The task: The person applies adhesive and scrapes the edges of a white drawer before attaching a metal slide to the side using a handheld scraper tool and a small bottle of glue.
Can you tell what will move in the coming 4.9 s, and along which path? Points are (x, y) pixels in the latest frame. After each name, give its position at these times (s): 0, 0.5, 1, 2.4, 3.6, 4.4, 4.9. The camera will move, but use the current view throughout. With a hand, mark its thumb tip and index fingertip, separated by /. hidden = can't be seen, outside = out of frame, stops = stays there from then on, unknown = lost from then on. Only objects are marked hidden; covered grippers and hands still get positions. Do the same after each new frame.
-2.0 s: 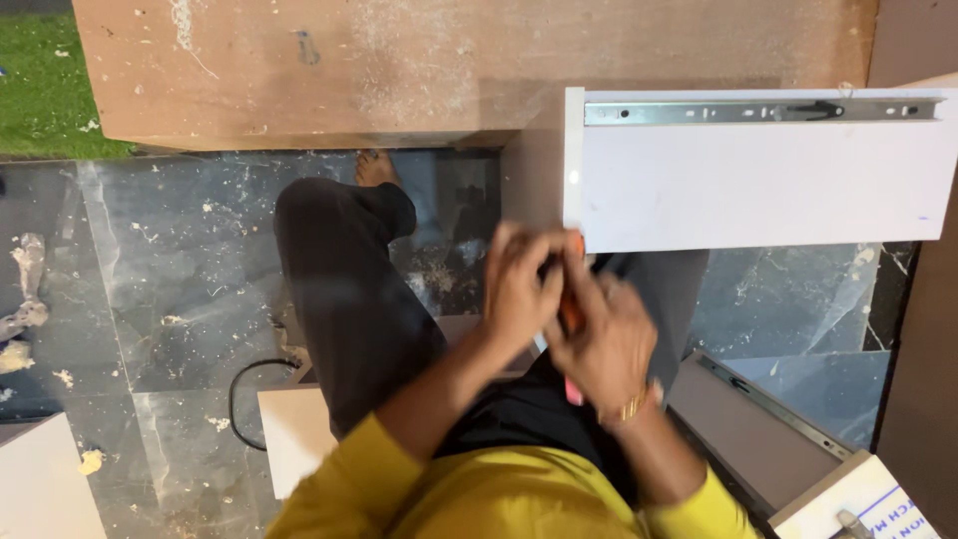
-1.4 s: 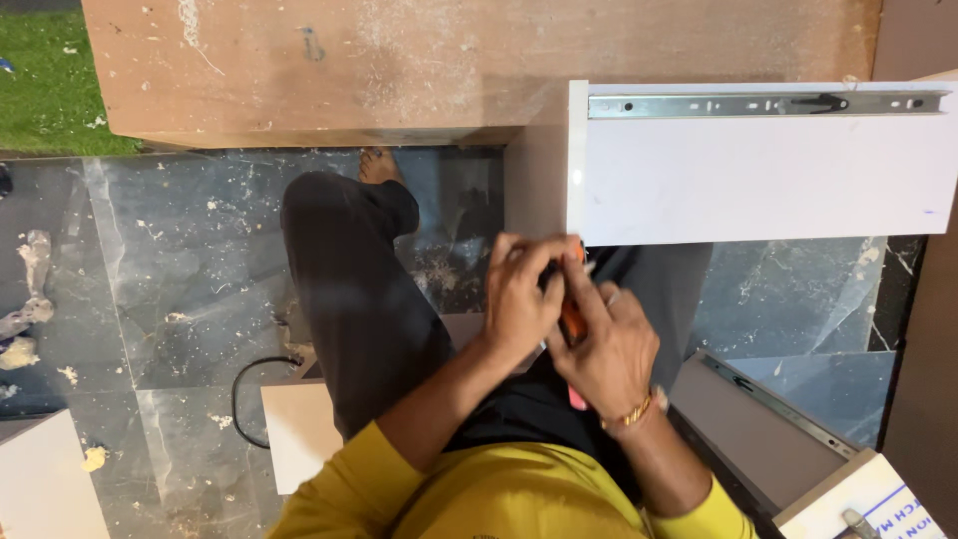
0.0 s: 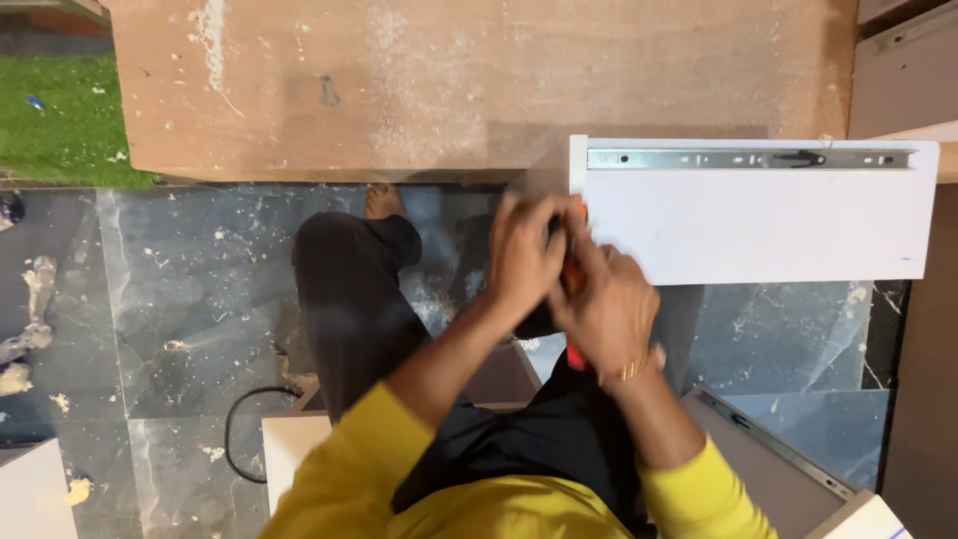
small hand plane with orange handles: (575, 269) (572, 265) (578, 133) (685, 401) (577, 345) (579, 308) (583, 295)
white drawer with metal slide: (741, 211) (741, 211) (741, 211) (747, 230) (740, 212) stops
left hand: (563, 218)/(573, 197) (562, 213)/(572, 192) (577, 91)/(586, 55) (581, 297)/(550, 230) (567, 310)/(584, 275) (569, 263)/(584, 241) (572, 255)/(588, 230)
right hand: (550, 268)/(572, 203) (548, 266)/(572, 198) (556, 148)/(579, 72) (672, 415)/(715, 355) (557, 358)/(583, 291) (554, 322)/(583, 255) (560, 312)/(587, 244)

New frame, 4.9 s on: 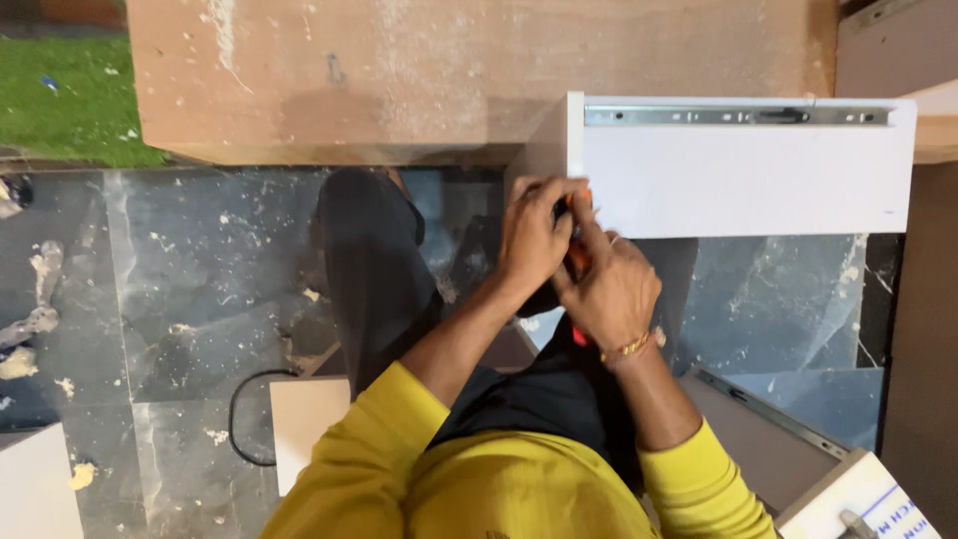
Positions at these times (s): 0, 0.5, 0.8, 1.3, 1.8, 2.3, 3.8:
small hand plane with orange handles: (578, 255) (577, 252) (574, 272) (570, 289) (705, 251) (668, 303) (560, 174)
left hand: (566, 220)/(581, 193) (566, 215)/(582, 188) (564, 226)/(575, 203) (560, 251)/(573, 230) (525, 257)/(582, 220) (524, 277)/(574, 251) (551, 137)/(555, 108)
right hand: (556, 271)/(579, 202) (555, 266)/(580, 197) (551, 280)/(576, 214) (548, 296)/(573, 232) (682, 267)/(735, 207) (655, 320)/(695, 260) (554, 177)/(556, 112)

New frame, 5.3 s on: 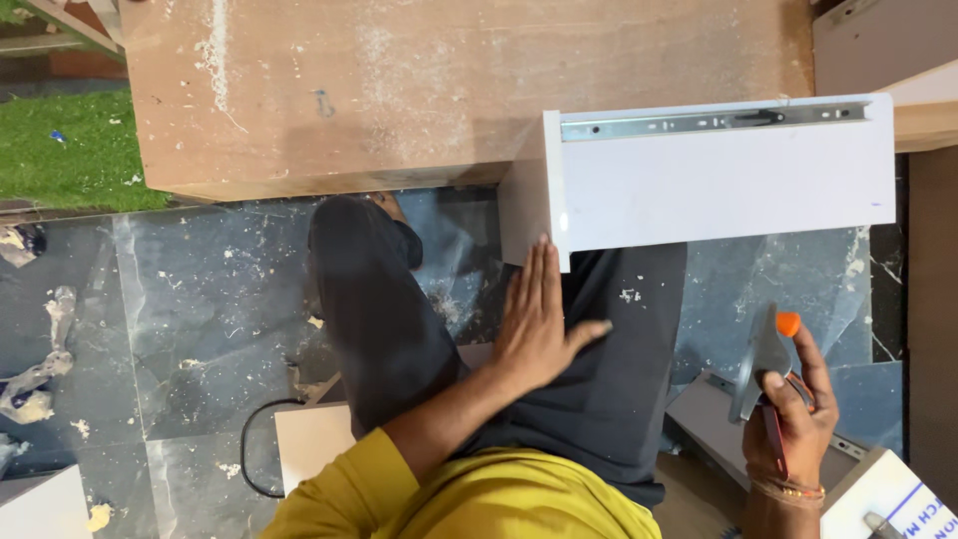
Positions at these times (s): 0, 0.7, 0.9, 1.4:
small hand plane with orange handles: (765, 364) (780, 423) (794, 423) (780, 444)
left hand: (603, 324)/(546, 245) (540, 234)/(563, 201) (555, 270)/(569, 262) (559, 284)/(566, 277)
right hand: (772, 378)/(794, 330) (814, 433)/(792, 377) (832, 438)/(781, 422) (823, 460)/(765, 438)

